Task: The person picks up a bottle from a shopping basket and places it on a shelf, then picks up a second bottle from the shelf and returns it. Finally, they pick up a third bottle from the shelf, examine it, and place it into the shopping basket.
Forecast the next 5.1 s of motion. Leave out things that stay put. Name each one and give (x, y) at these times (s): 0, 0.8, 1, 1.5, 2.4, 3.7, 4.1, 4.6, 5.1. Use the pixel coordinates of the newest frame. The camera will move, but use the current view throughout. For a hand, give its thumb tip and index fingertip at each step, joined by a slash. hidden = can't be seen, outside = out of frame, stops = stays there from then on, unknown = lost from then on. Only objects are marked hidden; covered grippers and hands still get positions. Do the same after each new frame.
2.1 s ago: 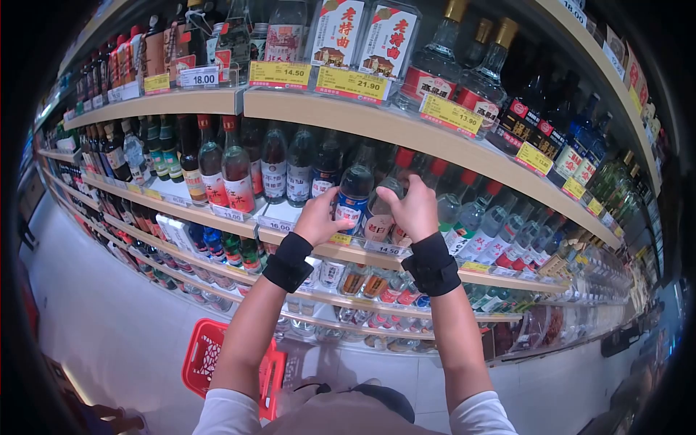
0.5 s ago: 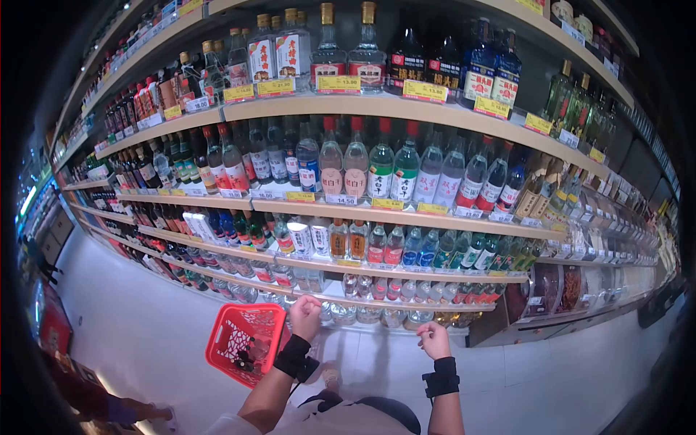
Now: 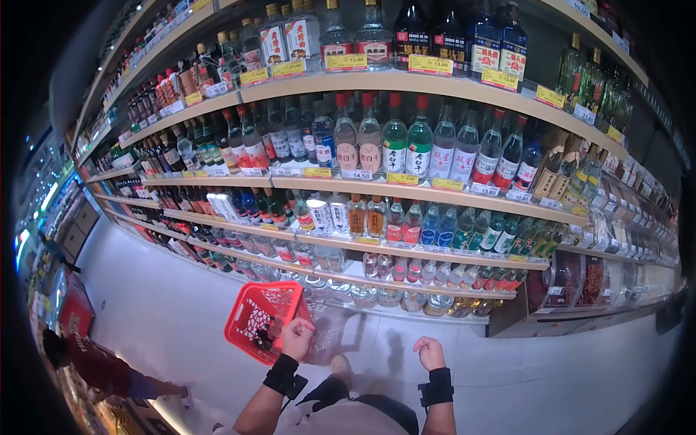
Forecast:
left hand: (309, 329)/(312, 329) (219, 347)/(219, 348) (197, 357)/(199, 358) (183, 351)/(187, 353) (190, 313)/(192, 317) (179, 273)/(176, 280) (190, 278)/(191, 283) (205, 293)/(206, 298) (211, 304)/(214, 305)
right hand: (425, 347)/(415, 349) (346, 357)/(345, 364) (315, 363)/(326, 366) (282, 354)/(293, 358) (285, 321)/(293, 324) (234, 328)/(238, 334) (240, 330)/(245, 334) (249, 335)/(254, 338) (266, 330)/(268, 332)

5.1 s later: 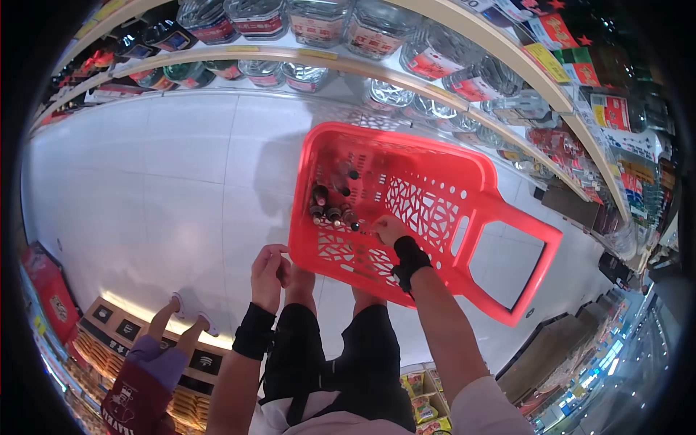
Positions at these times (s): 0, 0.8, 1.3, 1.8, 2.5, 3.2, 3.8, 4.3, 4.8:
clear liquor bottle with green cap and pale label: (349, 170) (346, 168) (379, 186) (471, 322) hidden hidden hidden hidden hidden
left hand: (275, 252)/(284, 252) (252, 248)/(262, 246) (267, 287)/(274, 291) outside/(303, 432) unknown
right hand: (374, 225)/(375, 225) (350, 173)/(357, 172) (382, 201)/(389, 195) (491, 326)/(500, 309) unknown

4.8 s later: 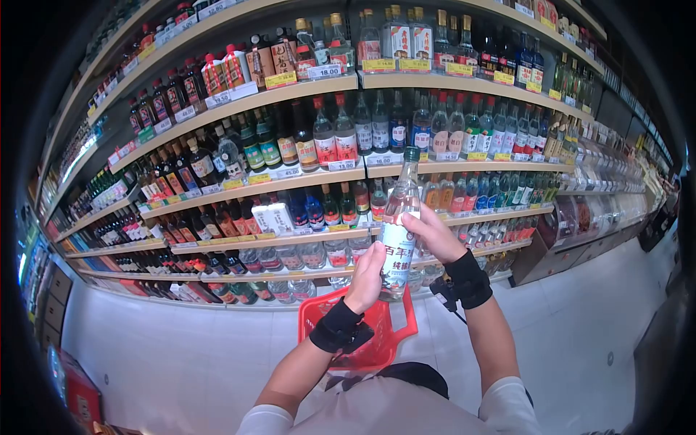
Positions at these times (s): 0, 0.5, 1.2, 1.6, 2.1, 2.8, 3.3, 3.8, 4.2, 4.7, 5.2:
clear liquor bottle with green cap and pale label: (399, 234) (391, 243) (404, 236) (403, 242) (393, 244) (381, 237) (374, 253) (370, 266) (416, 252) (522, 253) (554, 250)
left hand: (375, 242)/(397, 243) (367, 244)/(409, 258) (383, 250)/(397, 247) (372, 253)/(413, 258) (395, 269)/(398, 259) (395, 275)/(373, 243) (382, 282)/(382, 250) (377, 306)/(387, 279) (424, 282)/(420, 244) (513, 285)/(519, 259) (548, 283)/(540, 255)
right hand: (403, 215)/(394, 201) (403, 215)/(394, 201) (400, 212)/(412, 200) (409, 214)/(396, 202) (385, 226)/(389, 203) (366, 226)/(378, 209) (351, 258)/(352, 248) (346, 261)/(350, 251) (396, 253)/(404, 236) (524, 257)/(525, 241) (564, 229)/(563, 223)

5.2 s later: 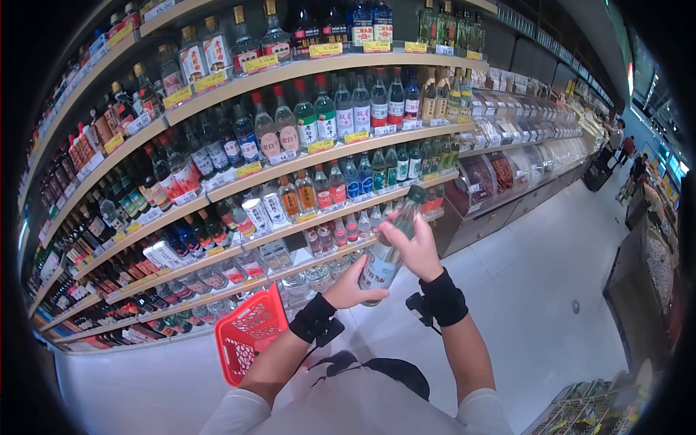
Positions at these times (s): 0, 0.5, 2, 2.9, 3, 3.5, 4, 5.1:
clear liquor bottle with green cap and pale label: (387, 252) (347, 221) (223, 138) (207, 152) (205, 153) (195, 157) stops
left hand: (386, 295)/(381, 256) (353, 247)/(342, 222) (228, 149)/(210, 136) (216, 202)/(209, 192) stops
right hand: (388, 226)/(392, 217) (336, 195)/(337, 185) (217, 140)/(217, 121) (199, 148)/(203, 134) (197, 148)/(201, 134) (186, 149)/(191, 142) (184, 152)/(191, 141) (228, 168)/(234, 171)

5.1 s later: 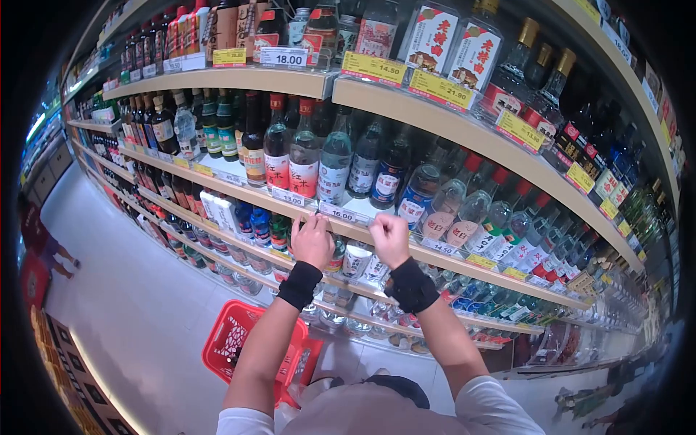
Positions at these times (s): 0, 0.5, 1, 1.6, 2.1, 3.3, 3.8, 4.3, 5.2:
left hand: (325, 232)/(325, 220) (326, 230)/(324, 219) (322, 242)/(324, 224) (302, 386)/(299, 388) (267, 402)/(265, 398) (255, 391)/(255, 396) (265, 393)/(264, 397) (275, 398)/(275, 399) (307, 419)/(310, 416)
right hand: (374, 223)/(380, 234) (392, 296)/(394, 308) (418, 346)/(421, 361) (405, 402)/(398, 400) (373, 406)/(367, 403) outside outside (341, 422)/(348, 421) (337, 419)/(335, 418)

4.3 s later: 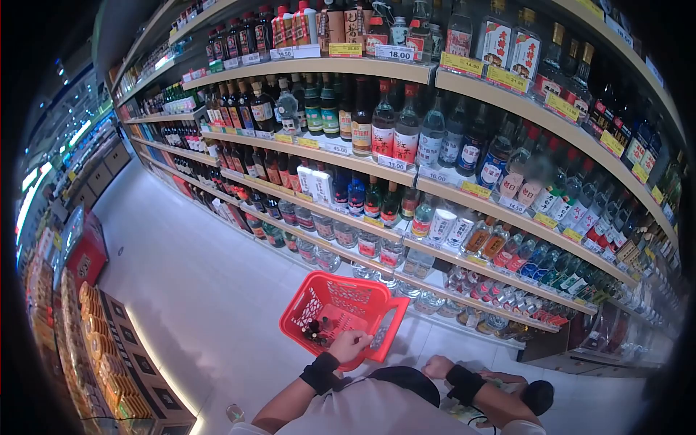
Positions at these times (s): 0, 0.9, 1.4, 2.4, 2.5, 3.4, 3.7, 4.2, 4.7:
black rectangular case: hidden hidden hidden hidden hidden (442, 334) (450, 328) (448, 253) (473, 208)
small black device: hidden hidden hidden hidden hidden hidden hidden (502, 284) (451, 279)
left hand: (370, 339)/(367, 343) (392, 366)/(394, 365) (392, 369)/(386, 367) (400, 372)/(408, 366) (401, 373)/(408, 366) (429, 325)/(438, 322) (434, 321)/(448, 314) (439, 267)/(442, 254) (473, 227)/(470, 215)
right hand: (422, 371)/(427, 373) (421, 366)/(417, 367) (408, 373)/(402, 368) (420, 374)/(420, 366) (422, 375)/(421, 366) (444, 331)/(447, 328) (455, 327)/(456, 327) (503, 282)/(505, 274) (449, 282)/(450, 275)

